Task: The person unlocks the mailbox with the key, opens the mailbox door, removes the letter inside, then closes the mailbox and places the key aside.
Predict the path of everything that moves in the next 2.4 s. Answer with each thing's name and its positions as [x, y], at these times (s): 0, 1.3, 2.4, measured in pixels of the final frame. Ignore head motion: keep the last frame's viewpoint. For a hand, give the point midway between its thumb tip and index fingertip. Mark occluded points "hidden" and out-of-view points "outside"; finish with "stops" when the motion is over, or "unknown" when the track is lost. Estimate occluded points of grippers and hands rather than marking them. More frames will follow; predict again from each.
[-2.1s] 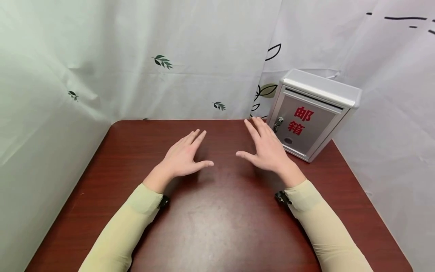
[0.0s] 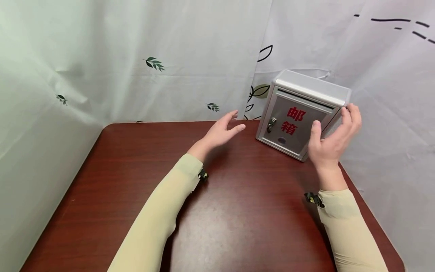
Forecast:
left hand: [239, 117] [258, 112] [264, 112]
right hand: [330, 113] [324, 128] [322, 133]

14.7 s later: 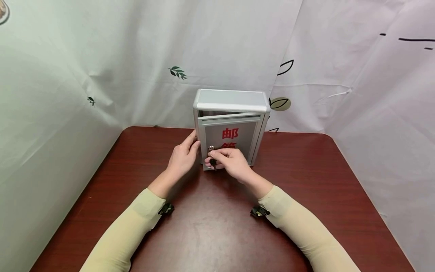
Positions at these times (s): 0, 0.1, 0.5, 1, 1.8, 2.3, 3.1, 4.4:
bunch of black-headed keys: [213, 159] [213, 161] [216, 165] [220, 171] [230, 179] [237, 182] [250, 187] [271, 188]
right hand: [204, 156] [205, 157] [207, 162] [212, 169] [222, 178] [230, 182] [245, 187] [267, 187]

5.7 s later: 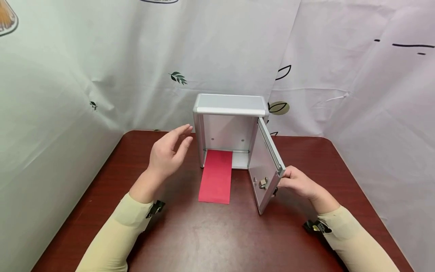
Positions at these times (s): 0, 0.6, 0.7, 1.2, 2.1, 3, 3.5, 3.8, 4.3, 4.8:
red envelope: [217, 177] [217, 177] [217, 177] [217, 177] [217, 176] [220, 176] [221, 174] [223, 172] [219, 167] [213, 158]
left hand: [186, 133] [206, 159] [207, 164] [205, 174] [207, 177] [210, 176] [210, 174] [211, 173] [210, 170] [203, 163]

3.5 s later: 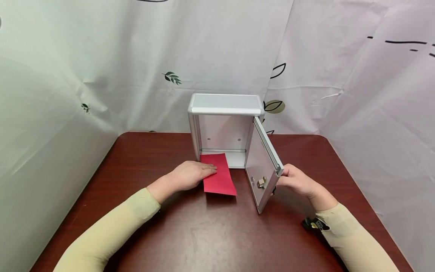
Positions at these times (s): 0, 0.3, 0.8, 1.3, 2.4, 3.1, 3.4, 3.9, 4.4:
red envelope: [217, 175] [220, 172] [215, 168] [209, 159] [170, 140] [148, 135] [148, 137] [147, 145] [146, 151]
left hand: [207, 175] [208, 174] [207, 170] [200, 164] [163, 148] [140, 139] [138, 140] [136, 145] [135, 151]

